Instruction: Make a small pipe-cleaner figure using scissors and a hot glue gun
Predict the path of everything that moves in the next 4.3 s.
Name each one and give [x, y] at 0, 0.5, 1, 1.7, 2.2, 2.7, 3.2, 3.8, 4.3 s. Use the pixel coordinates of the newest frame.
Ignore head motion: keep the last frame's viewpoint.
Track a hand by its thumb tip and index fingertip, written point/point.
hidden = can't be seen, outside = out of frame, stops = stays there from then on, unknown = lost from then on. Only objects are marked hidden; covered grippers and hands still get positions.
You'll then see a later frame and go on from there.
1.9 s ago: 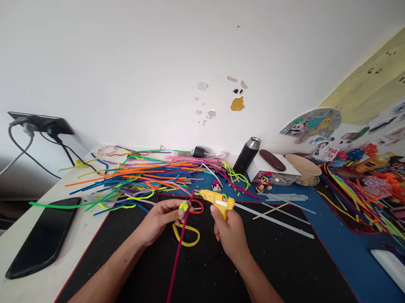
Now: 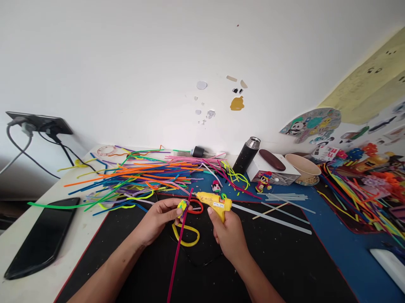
right hand: [209, 206]/[213, 227] [209, 207]/[210, 223] [212, 206]/[215, 223] [212, 205]/[219, 229] [212, 204]/[217, 226] [211, 205]/[211, 220] [210, 205]/[209, 218] [212, 203]/[212, 219] [214, 203]/[214, 219]

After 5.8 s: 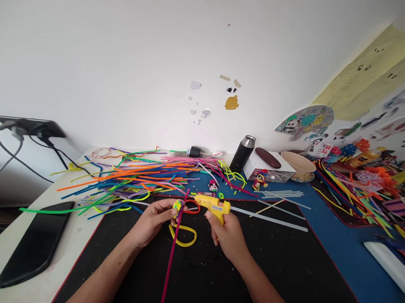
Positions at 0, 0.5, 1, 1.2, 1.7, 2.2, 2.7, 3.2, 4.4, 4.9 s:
left hand: [179, 210]/[184, 207] [179, 210]/[184, 206] [179, 210]/[185, 205] [179, 210]/[185, 206] [180, 210]/[185, 206] [180, 211]/[184, 207] [180, 210]/[185, 206] [180, 210]/[184, 207] [176, 205]/[181, 199] [185, 213]/[189, 207]
right hand: [207, 211]/[210, 226] [207, 212]/[210, 224] [206, 210]/[212, 228] [206, 210]/[208, 227] [205, 209]/[205, 222] [204, 209]/[204, 220] [204, 209]/[204, 218] [205, 210]/[206, 219] [210, 204]/[204, 209] [211, 204]/[204, 209]

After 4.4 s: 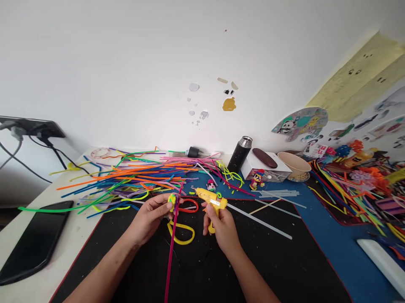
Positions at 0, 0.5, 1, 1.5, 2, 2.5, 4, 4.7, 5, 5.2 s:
yellow hot glue gun: [214, 202] [214, 202] [226, 210] [231, 225] [238, 220] stops
small yellow, green and purple pipe-cleaner figure: [171, 200] [181, 207] [177, 203] [176, 204] [177, 205] [180, 210] [171, 196] [174, 197] stops
long magenta pipe cleaner: [172, 243] [178, 247] [176, 247] [175, 248] [174, 248] [175, 253] [197, 228] [213, 241] stops
left hand: [175, 203]/[179, 198] [183, 211]/[187, 206] [180, 208]/[184, 204] [179, 207]/[183, 203] [178, 208]/[183, 204] [181, 212]/[187, 206] [174, 198]/[177, 199] [178, 200]/[183, 193] [178, 203]/[183, 194] [176, 199]/[183, 195]
right hand: [208, 203]/[202, 208] [209, 202]/[202, 208] [224, 206]/[215, 209] [227, 221]/[222, 235] [241, 223]/[241, 243] [200, 212]/[194, 217] [179, 203]/[187, 208] [181, 201]/[185, 208] stops

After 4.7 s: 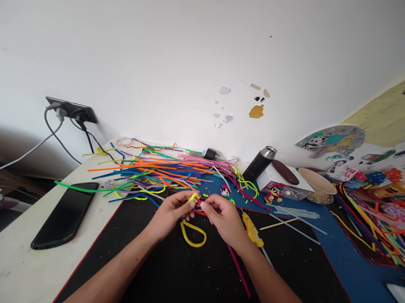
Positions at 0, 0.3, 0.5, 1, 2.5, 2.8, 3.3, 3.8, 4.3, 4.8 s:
small yellow, green and purple pipe-cleaner figure: [194, 198] [195, 200] [195, 200] [192, 206] [191, 209] [191, 211] [189, 214] [188, 215] [186, 211] [187, 211]
long magenta pipe cleaner: [232, 251] [232, 250] [232, 251] [231, 253] [232, 256] [232, 256] [230, 255] [226, 253] [222, 244] [222, 240]
left hand: [198, 202]/[201, 195] [199, 204]/[201, 196] [197, 200]/[202, 197] [197, 197]/[197, 204] [195, 200]/[200, 192] [195, 201]/[200, 190] [197, 205]/[200, 190] [196, 207]/[200, 191] [193, 203]/[197, 189] [193, 201]/[197, 189]
right hand: [201, 203]/[203, 210] [203, 202]/[204, 209] [203, 202]/[204, 210] [199, 205]/[201, 212] [196, 208]/[197, 212] [196, 210]/[194, 202] [195, 212]/[195, 212] [194, 213]/[195, 212] [192, 208]/[193, 208] [192, 207]/[193, 208]

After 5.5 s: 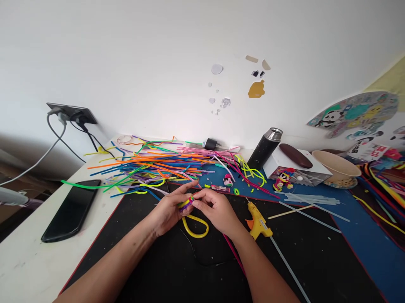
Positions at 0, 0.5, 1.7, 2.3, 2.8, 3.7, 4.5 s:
left hand: [193, 195]/[198, 182] [192, 195]/[195, 181] [194, 198]/[199, 182] [193, 199]/[197, 183] [192, 198]/[198, 182] [188, 186]/[198, 184] [200, 212]/[202, 187]
right hand: [193, 201]/[193, 200] [194, 202]/[191, 198] [193, 203]/[193, 198] [193, 204]/[189, 197] [193, 203]/[187, 196] [190, 206]/[186, 195] [196, 201]/[192, 198]

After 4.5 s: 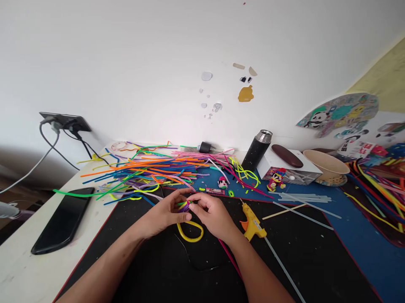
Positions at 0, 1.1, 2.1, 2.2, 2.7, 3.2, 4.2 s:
small yellow, green and purple pipe-cleaner figure: [184, 205] [187, 203] [186, 197] [185, 197] [178, 192] [239, 250] [243, 259]
long magenta pipe cleaner: [223, 244] [222, 244] [228, 251] [193, 201] [194, 252] outside [272, 297]
left hand: [193, 215]/[196, 190] [193, 206]/[197, 197] [189, 200]/[187, 207] [190, 199]/[187, 207] [184, 196]/[183, 200] [238, 255]/[248, 250] [238, 260]/[256, 254]
right hand: [190, 205]/[186, 202] [192, 201]/[189, 200] [193, 201]/[191, 197] [197, 202]/[194, 199] [266, 229]/[262, 228] [271, 251]/[272, 249] [267, 246]/[271, 251]

